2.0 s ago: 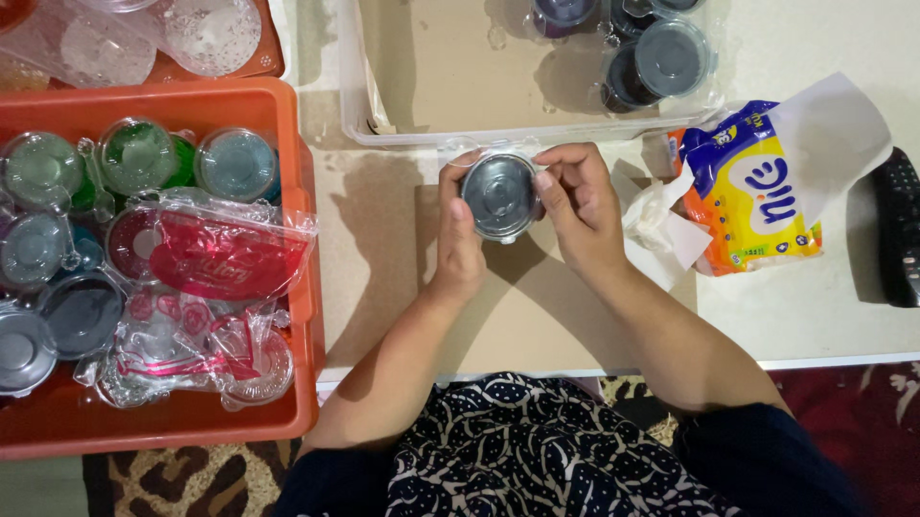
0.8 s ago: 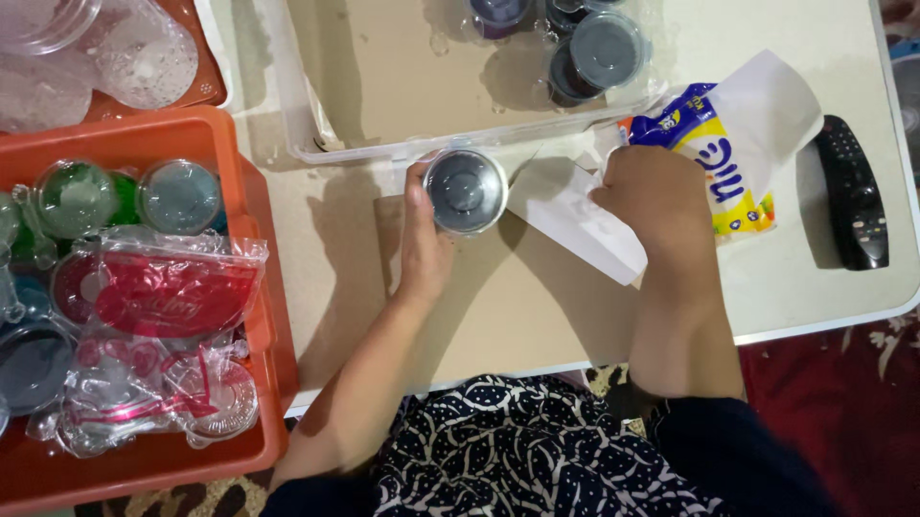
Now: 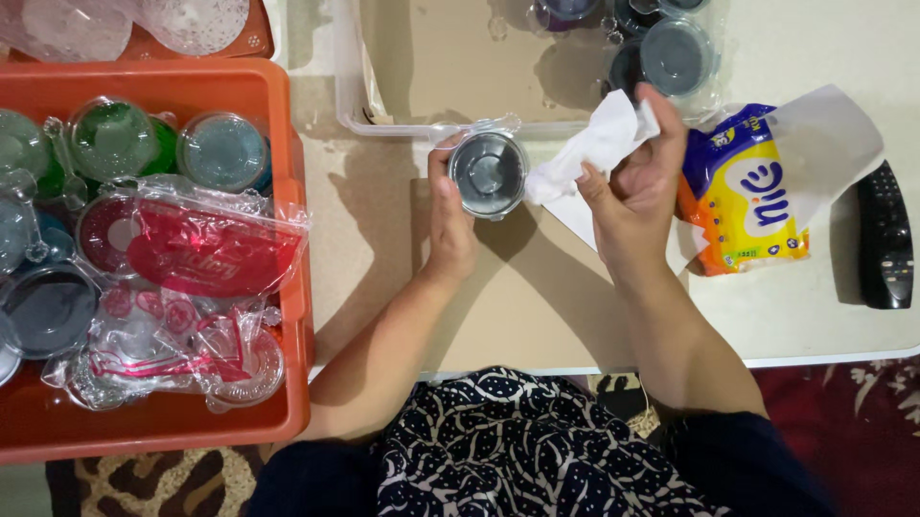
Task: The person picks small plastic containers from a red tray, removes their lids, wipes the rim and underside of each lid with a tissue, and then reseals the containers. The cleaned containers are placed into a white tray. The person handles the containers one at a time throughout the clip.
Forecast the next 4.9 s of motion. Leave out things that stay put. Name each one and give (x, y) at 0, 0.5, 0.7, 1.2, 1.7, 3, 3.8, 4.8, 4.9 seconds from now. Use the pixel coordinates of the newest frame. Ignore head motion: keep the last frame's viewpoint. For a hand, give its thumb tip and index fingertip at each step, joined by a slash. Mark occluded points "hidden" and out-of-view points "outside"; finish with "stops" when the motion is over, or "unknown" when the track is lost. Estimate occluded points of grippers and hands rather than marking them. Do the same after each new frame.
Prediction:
small lidded plastic cup with dark contents: (487, 174) (498, 177) (504, 175) (504, 178) (483, 177) (506, 188) (493, 188) (465, 159) (467, 158)
crumpled white tissue: (595, 145) (540, 205) (520, 229) (538, 210) (579, 195) (507, 231) (528, 200) (598, 197) (599, 201)
left hand: (442, 182)/(466, 140) (465, 194)/(480, 145) (467, 198)/(483, 146) (471, 200)/(487, 149) (426, 190)/(467, 142) (453, 199)/(502, 168) (450, 200)/(483, 152) (429, 164)/(446, 126) (446, 163)/(443, 126)
right hand: (581, 169)/(641, 106) (524, 202)/(552, 190) (510, 229)/(528, 217) (527, 207)/(550, 194) (553, 197)/(586, 182) (492, 241)/(508, 231) (528, 211)/(533, 194) (609, 216)/(609, 181) (607, 223)/(611, 184)

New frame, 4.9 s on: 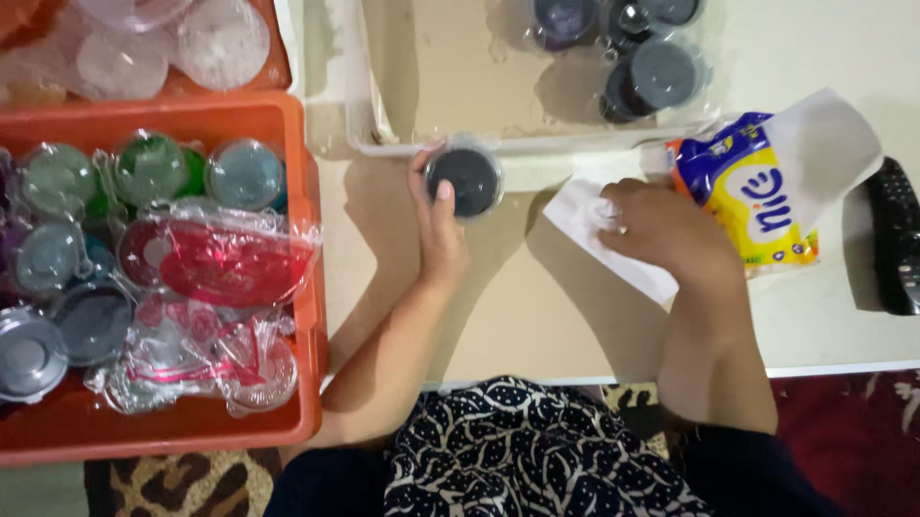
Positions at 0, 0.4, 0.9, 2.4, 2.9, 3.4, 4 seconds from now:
small lidded plastic cup with dark contents: (463, 180) (489, 184) (509, 55) outside outside outside outside
crumpled white tissue: (595, 214) (599, 211) (605, 210) (605, 214) (606, 208) (593, 213) (566, 222)
left hand: (444, 185)/(441, 152) (472, 179)/(468, 146) (482, 34)/(475, 41) outside outside (616, 51)/(593, 10) (63, 374)/(20, 359)
right hand: (605, 235)/(608, 198) (598, 244)/(600, 205) (599, 241)/(605, 208) (597, 237)/(602, 200) (602, 236)/(603, 198) (598, 238)/(603, 194) (583, 235)/(596, 199)

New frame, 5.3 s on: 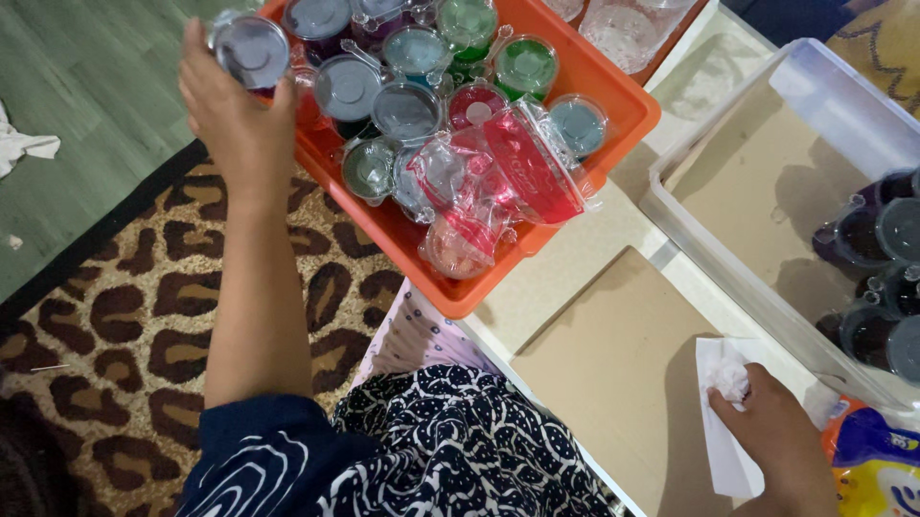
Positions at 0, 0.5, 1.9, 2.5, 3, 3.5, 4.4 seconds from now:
small lidded plastic cup with purple contents: (250, 55) (593, 235) (787, 336) (774, 315) (754, 338) (739, 328) (738, 330)
crumpled white tissue: (727, 378) (735, 374) (748, 385) stops
left hand: (290, 82)/(193, 26) (560, 303)/(515, 197) (736, 369)/(756, 255) (740, 349)/(736, 249) (731, 388)/(759, 317) (714, 274)/(741, 301) (720, 281)/(746, 307)
right hand: (712, 394)/(743, 382) (717, 393)/(746, 377) (800, 371)/(808, 360) (765, 359)/(800, 342) (770, 357)/(797, 357) (726, 368)/(757, 353) (695, 360)/(713, 356)

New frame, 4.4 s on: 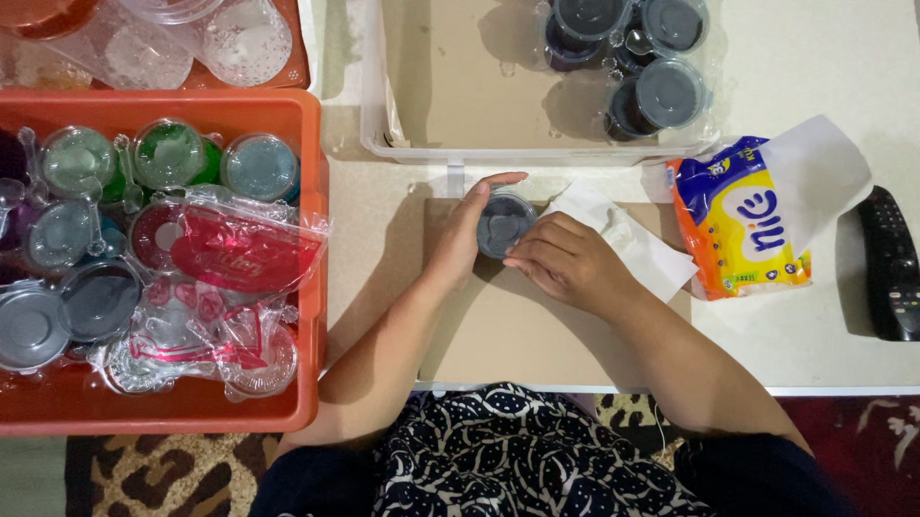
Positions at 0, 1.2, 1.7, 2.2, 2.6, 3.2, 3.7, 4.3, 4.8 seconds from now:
small lidded plastic cup with purple contents: (505, 227) (524, 256) (514, 241) (518, 237) (518, 231) (520, 221) (519, 219) (509, 206) (514, 218)
crumpled white tissue: (609, 227) (609, 227) (609, 227) (609, 227) (609, 227) (609, 227) (609, 227) (701, 157) (675, 129)
left hand: (479, 182)/(521, 180) (512, 203)/(549, 219) (491, 192)/(510, 194) (495, 189)/(524, 196) (484, 188)/(502, 195) (486, 174)/(526, 177) (485, 172)/(522, 170) (473, 165)/(511, 161) (484, 168)/(523, 169)
right hand: (510, 266)/(515, 255) (587, 195)/(603, 185) (577, 189)/(585, 187) (549, 205)/(557, 200) (560, 209)/(570, 211) (695, 254)/(710, 267) (643, 259)/(672, 249) (675, 163)/(679, 155) (648, 134)/(663, 106)

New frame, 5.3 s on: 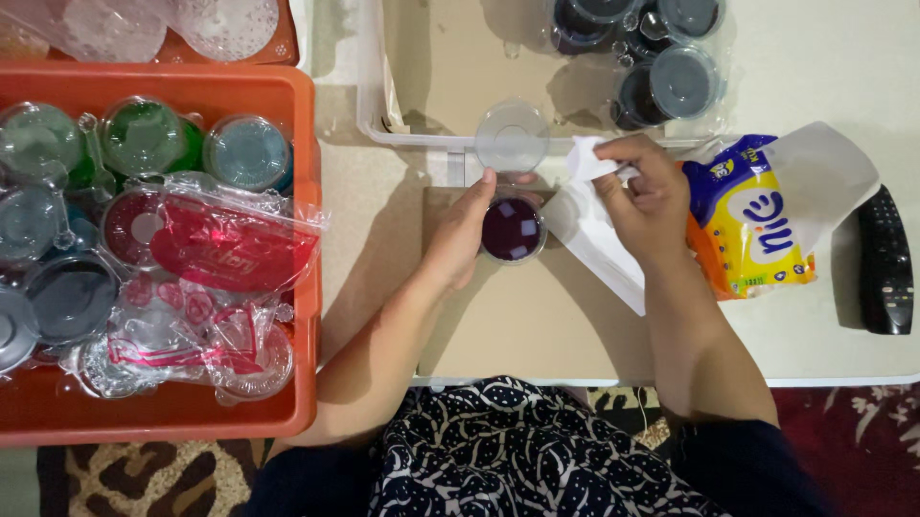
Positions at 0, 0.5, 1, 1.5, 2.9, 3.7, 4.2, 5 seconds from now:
crumpled white tissue: (588, 162) (555, 164) (539, 173) (530, 173) (551, 157) (548, 153) (526, 177) (520, 179)
left hand: (485, 174)/(528, 182) (507, 187)/(538, 173) (497, 181)/(527, 162) (491, 176)/(517, 159) (503, 188)/(531, 179) (502, 188)/(528, 177) (490, 178)/(517, 167) (486, 179)/(514, 165)
right hand: (596, 173)/(602, 156) (582, 180)/(561, 154) (573, 193)/(538, 165) (557, 198)/(527, 168) (583, 185)/(550, 148) (579, 189)/(550, 146) (556, 204)/(525, 169) (550, 208)/(519, 174)

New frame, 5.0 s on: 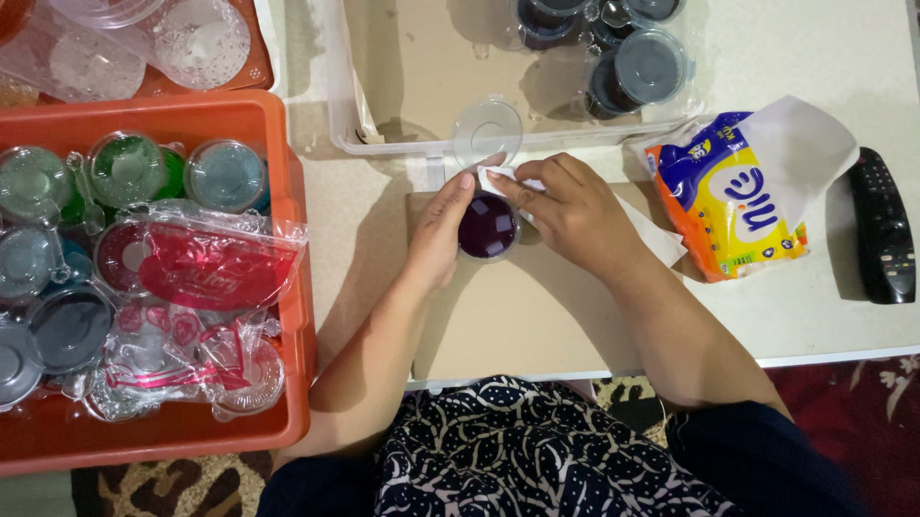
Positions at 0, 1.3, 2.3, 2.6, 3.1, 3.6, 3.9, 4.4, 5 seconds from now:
small lidded plastic cup with purple contents: (486, 225) (493, 237) (495, 238) (490, 228) (494, 237) (502, 244) (505, 247) (507, 252) (508, 255)
crumpled white tissue: (497, 180) (518, 156) (511, 169) (567, 162) (565, 166) (578, 163) (559, 166) (537, 164) (565, 163)
left hand: (464, 183)/(493, 166) (478, 186)/(507, 181) (486, 188)/(510, 177) (476, 183)/(505, 172) (486, 190)/(514, 189) (498, 198)/(515, 168) (504, 201)/(515, 161) (508, 208)/(521, 169) (516, 209)/(533, 172)
right hand: (528, 205)/(491, 175) (551, 188)/(512, 150) (543, 195)/(505, 166) (576, 156)/(576, 124) (581, 164)/(563, 152) (564, 158)/(577, 138) (570, 164)/(553, 161) (552, 166)/(541, 146) (557, 156)/(555, 137)

